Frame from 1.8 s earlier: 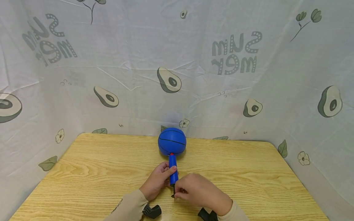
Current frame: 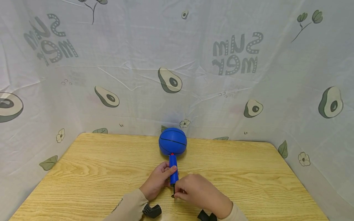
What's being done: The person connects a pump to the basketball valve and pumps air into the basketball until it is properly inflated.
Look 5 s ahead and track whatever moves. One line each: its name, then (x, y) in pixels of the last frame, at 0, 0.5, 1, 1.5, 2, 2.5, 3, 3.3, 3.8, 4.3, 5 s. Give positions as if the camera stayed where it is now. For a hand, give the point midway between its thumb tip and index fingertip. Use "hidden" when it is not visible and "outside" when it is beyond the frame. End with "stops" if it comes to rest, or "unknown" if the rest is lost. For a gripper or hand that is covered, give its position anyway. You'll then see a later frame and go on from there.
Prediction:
right hand: (178, 197) (179, 210) (179, 217) (180, 199) (180, 206) (178, 220) (179, 202) (180, 198) (180, 214) (180, 216) (180, 199)

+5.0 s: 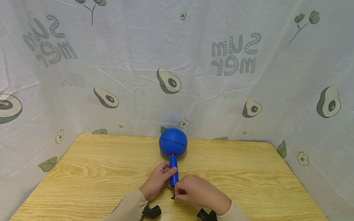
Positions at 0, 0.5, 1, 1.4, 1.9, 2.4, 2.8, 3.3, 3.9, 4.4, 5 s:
right hand: (179, 199) (178, 216) (178, 213) (179, 199) (177, 212) (178, 215) (180, 199) (178, 207) (177, 219) (177, 199) (177, 216)

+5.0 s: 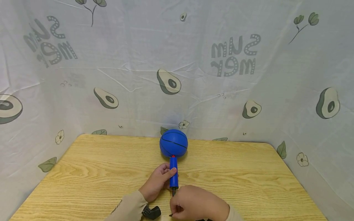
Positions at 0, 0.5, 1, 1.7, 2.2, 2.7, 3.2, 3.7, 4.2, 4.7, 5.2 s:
right hand: (177, 216) (177, 220) (179, 198) (178, 219) (178, 212) (178, 198) (177, 220) (179, 205) (179, 203) outside (178, 208)

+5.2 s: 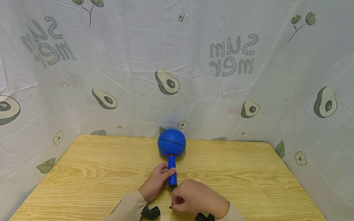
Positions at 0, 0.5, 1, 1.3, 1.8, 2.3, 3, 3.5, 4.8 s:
right hand: (178, 208) (179, 199) (176, 220) outside (179, 203) (179, 204) (177, 215) (178, 199) (179, 203)

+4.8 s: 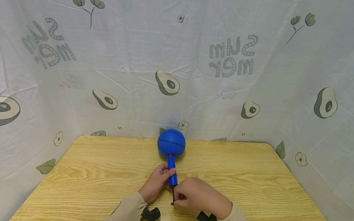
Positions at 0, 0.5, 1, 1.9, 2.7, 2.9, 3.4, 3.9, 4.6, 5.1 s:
right hand: (179, 204) (178, 201) outside (177, 202) outside (177, 214) (177, 200) outside (179, 203) (178, 210)

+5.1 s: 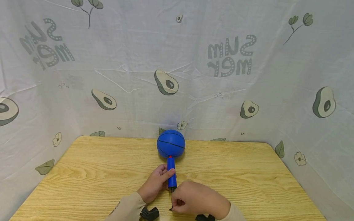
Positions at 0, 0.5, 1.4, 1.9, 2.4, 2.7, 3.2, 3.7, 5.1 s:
right hand: (177, 210) outside (177, 206) (175, 220) (177, 201) (178, 208) outside (178, 200) (178, 211)

